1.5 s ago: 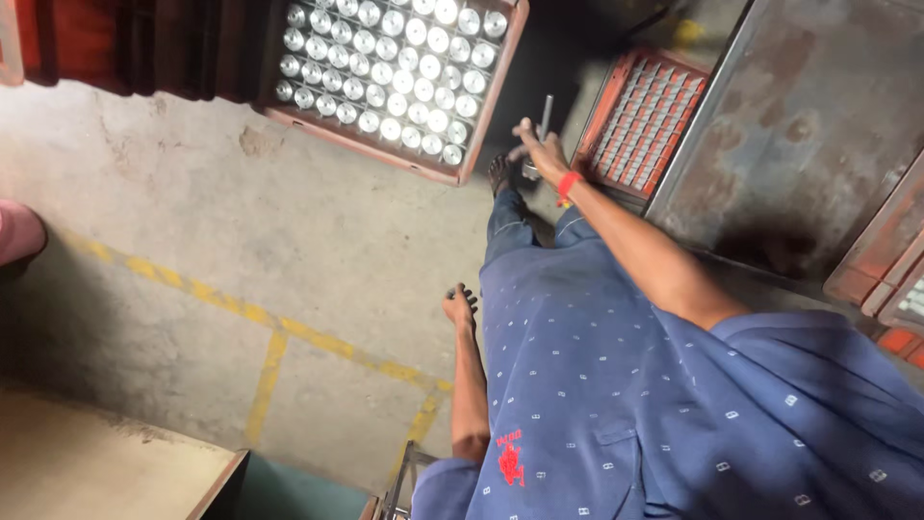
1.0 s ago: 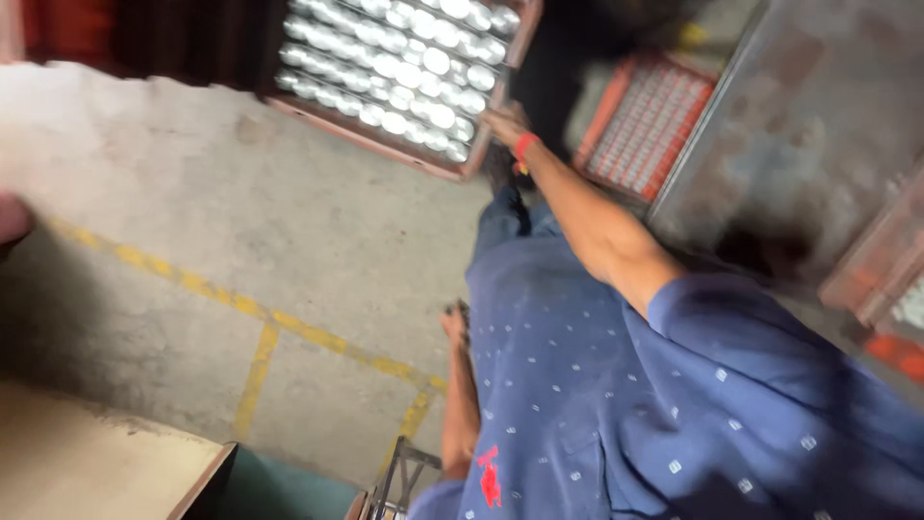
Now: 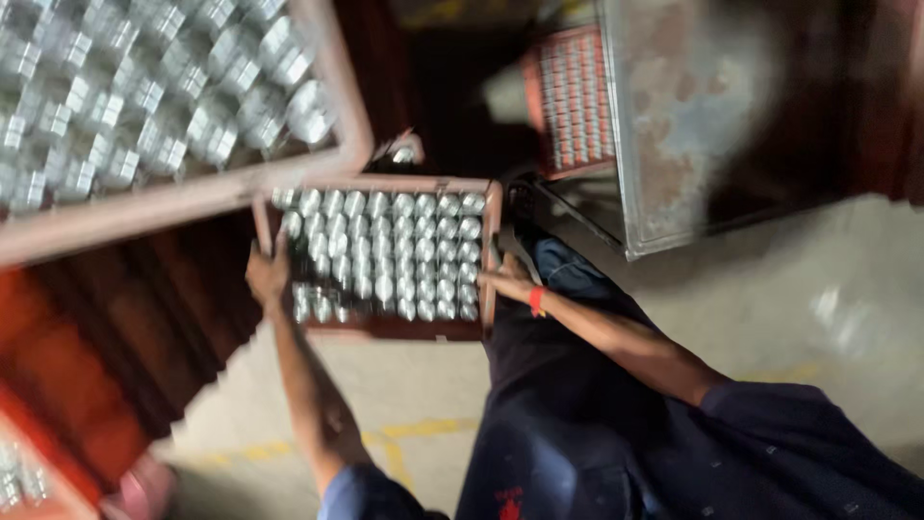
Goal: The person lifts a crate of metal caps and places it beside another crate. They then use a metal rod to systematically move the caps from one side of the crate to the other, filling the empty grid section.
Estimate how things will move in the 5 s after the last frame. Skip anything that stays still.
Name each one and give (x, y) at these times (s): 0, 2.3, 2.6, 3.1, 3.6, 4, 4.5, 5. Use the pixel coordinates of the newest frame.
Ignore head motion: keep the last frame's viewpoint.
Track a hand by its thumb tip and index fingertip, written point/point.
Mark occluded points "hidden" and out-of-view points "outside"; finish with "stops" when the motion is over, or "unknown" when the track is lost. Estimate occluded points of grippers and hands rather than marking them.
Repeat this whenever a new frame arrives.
red crate of metal cylinders: (381, 257) (767, 130) (780, 118) (764, 110) (786, 113) (844, 120) (827, 114) (790, 129)
left hand: (290, 208)/(246, 219) outside (660, 228)/(627, 221) (689, 218)/(644, 223) (704, 214)/(667, 219) (731, 208)/(673, 220) (701, 217)/(667, 225) (804, 219)/(821, 189)
right hand: (459, 273)/(473, 265) (782, 270)/(759, 278) outside outside outside outside outside outside

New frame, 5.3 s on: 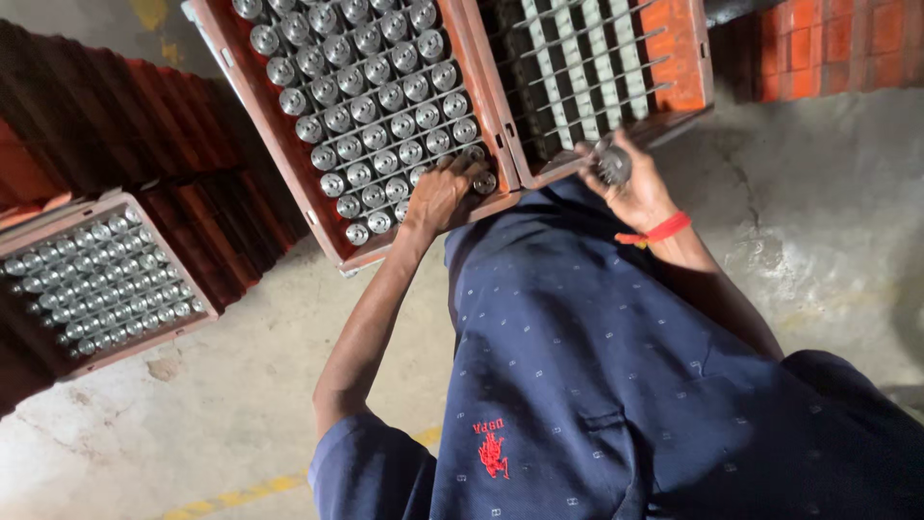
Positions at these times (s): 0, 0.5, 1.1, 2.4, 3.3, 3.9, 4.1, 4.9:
metal gauge with rod handle: (624, 157) (619, 181) (646, 114) hidden (630, 105) (640, 98) (654, 99) (612, 99)
shiny metal cylinder: (484, 182) (484, 182) (472, 185) (478, 191) (606, 149) (536, 156) stops
shiny metal cylinder: (474, 155) (474, 155) (474, 155) (474, 155) (474, 155) (474, 155) (474, 155) (556, 148)
left hand: (478, 194)/(484, 166) (436, 176)/(440, 171) (454, 195)/(470, 170) (504, 189)/(494, 188) (620, 163)/(598, 151) (509, 187)/(510, 167) (467, 191)/(454, 174) (564, 155)/(551, 132)
right hand: (624, 129)/(605, 147) (604, 164)/(590, 169) (639, 87)/(622, 114) unknown

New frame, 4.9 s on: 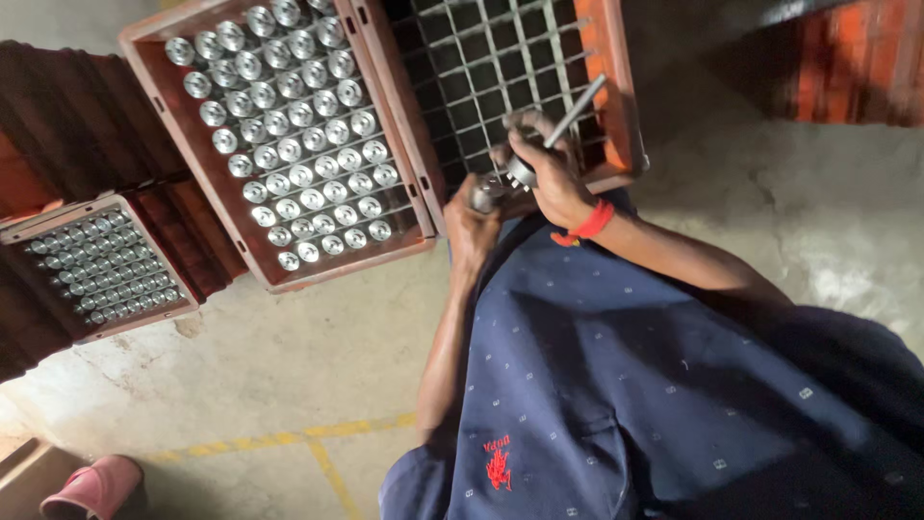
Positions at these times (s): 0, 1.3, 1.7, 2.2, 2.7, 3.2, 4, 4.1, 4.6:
metal gauge with rod handle: (541, 152) (556, 169) (551, 174) (539, 169) (587, 130) (564, 164) (530, 163) (537, 176) (620, 124)
shiny metal cylinder: (384, 175) (390, 175) (363, 196) (516, 201) (508, 184) (516, 180) stops
shiny metal cylinder: (374, 150) (374, 150) (374, 150) (374, 150) (374, 150) (374, 152) (501, 206) (511, 207) (540, 179)
left hand: (496, 202)/(485, 177) (403, 180)/(375, 158) (399, 190)/(387, 186) (535, 208)/(519, 188) (501, 212)/(511, 183) (392, 152)/(360, 127) (518, 214)/(505, 190) (533, 215)/(519, 192) (533, 205)/(538, 177)
right hand: (512, 139)/(509, 128) (535, 155)/(533, 147) (525, 164)/(524, 153) (510, 155)/(505, 149) (564, 115)/(562, 104) (541, 149)/(539, 139) (504, 151)/(500, 144) (510, 158)/(505, 153) (595, 103)/(594, 92)

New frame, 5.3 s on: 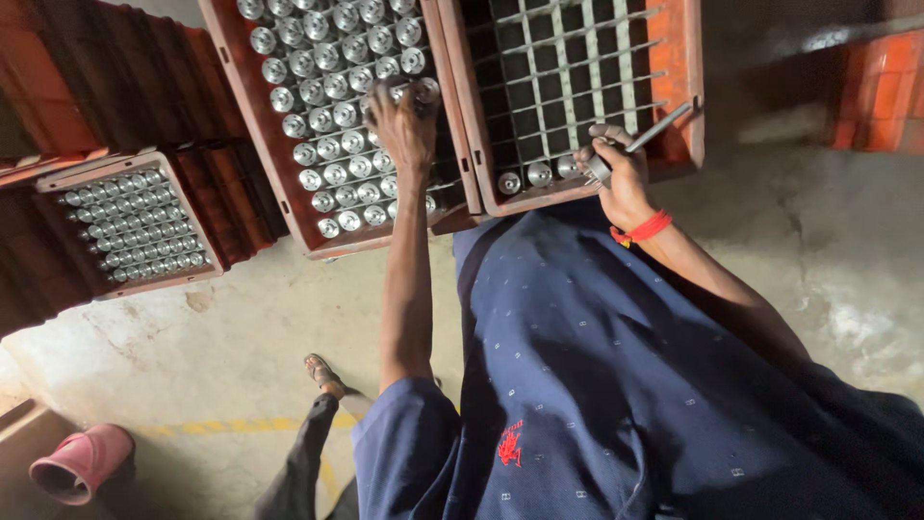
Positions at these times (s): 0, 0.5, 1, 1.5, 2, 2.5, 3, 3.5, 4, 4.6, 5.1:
metal gauge with rod handle: (621, 155) (582, 164) (596, 147) (689, 129) (646, 159) (593, 151) (608, 140) (697, 116) (722, 152) (595, 146) (632, 178)
shiny metal cylinder: (424, 92) (467, 166) (568, 186) (601, 166) hidden hidden hidden hidden (617, 152) stops
shiny metal cylinder: (413, 61) (413, 61) (413, 61) (413, 61) (413, 64) (476, 147) (565, 174) (619, 167) (647, 148) stops
left hand: (445, 89)/(415, 67) (490, 161)/(478, 161) (581, 196)/(562, 170) (563, 181)/(571, 167) (438, 55)/(402, 28) (503, 144)/(492, 154) (565, 188)/(549, 148) (612, 191)/(606, 149) (514, 174)/(507, 164) (420, 68)/(375, 29) (364, 12)/(340, 5)
right hand: (596, 139)/(593, 130) (557, 151)/(555, 141) (571, 135)/(568, 128) (670, 104)/(672, 92) (625, 141)/(626, 133) (568, 140)/(567, 131) (581, 125)/(580, 118) (670, 95)/(672, 80) (707, 128)/(706, 117) (572, 135)/(569, 127) (607, 161)/(607, 151)

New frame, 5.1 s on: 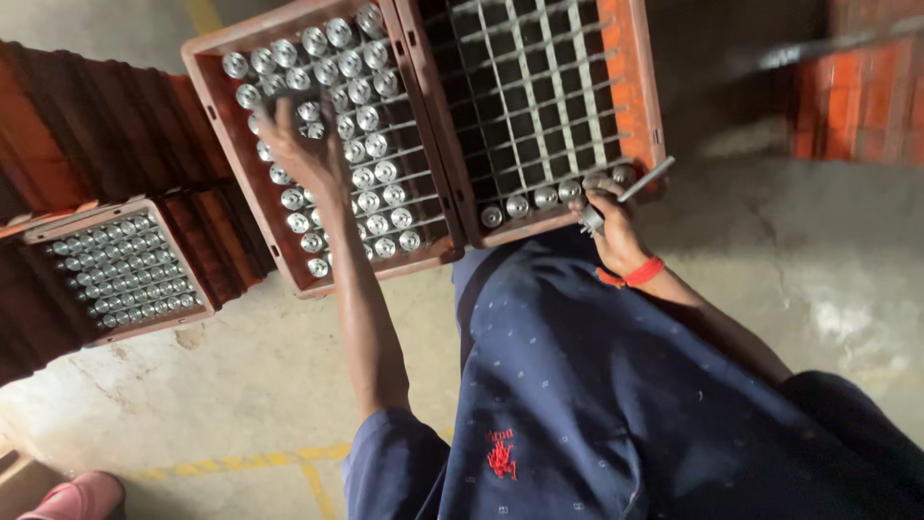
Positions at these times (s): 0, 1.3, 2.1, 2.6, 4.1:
metal gauge with rod handle: (612, 204) (549, 187) (599, 181) (612, 203) (630, 177)
shiny metal cylinder: (385, 82) (527, 222) (484, 188) stops
shiny metal cylinder: (375, 55) (375, 55) (375, 55) (343, 115) (509, 179)
left hand: (346, 68)/(323, 63) (546, 232)/(526, 209) (390, 70)/(353, 44) (388, 101)/(343, 82) (385, 63)/(363, 37)
right hand: (588, 189)/(587, 180) (520, 179)/(515, 176) (576, 161)/(575, 155) (586, 186)/(587, 177) (602, 156)/(597, 150)

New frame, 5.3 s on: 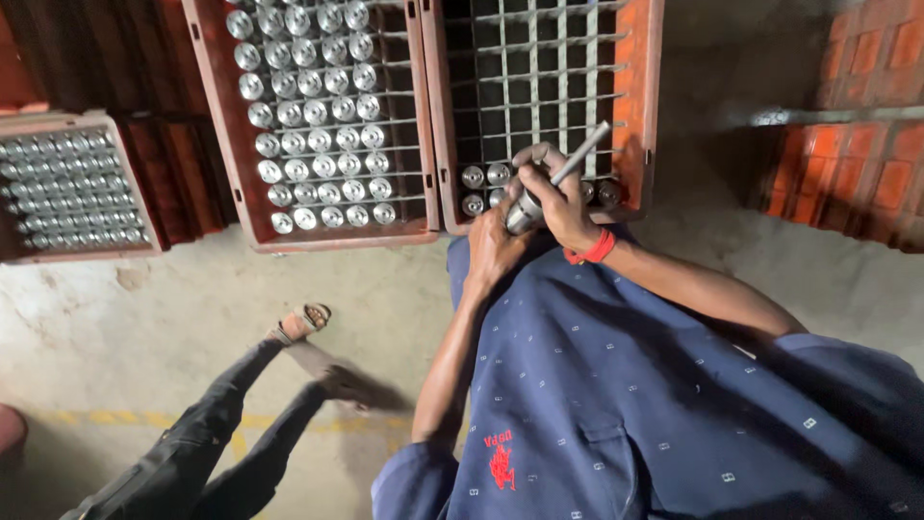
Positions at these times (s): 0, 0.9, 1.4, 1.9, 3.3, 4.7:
metal gauge with rod handle: (550, 183) (628, 184) (586, 194) (568, 195) (584, 207) (646, 205)
shiny metal cylinder: (520, 218) (525, 175) stops
shiny metal cylinder: (380, 188) (380, 188) (357, 201) (535, 218) (550, 177) (550, 177)
shiny metal cylinder: (384, 212) (384, 212) (384, 212) (384, 212) (350, 212) (568, 178)
left hand: (533, 231)/(521, 206) (403, 195)/(373, 172) (376, 207)/(372, 182) (546, 226)/(532, 205) (347, 226)/(337, 189) (487, 203)/(486, 193)
right hand: (523, 169)/(519, 164) (607, 164)/(607, 157) (562, 181)/(560, 174) (544, 173)/(541, 168) (564, 192)/(563, 183) (629, 188)/(631, 179)

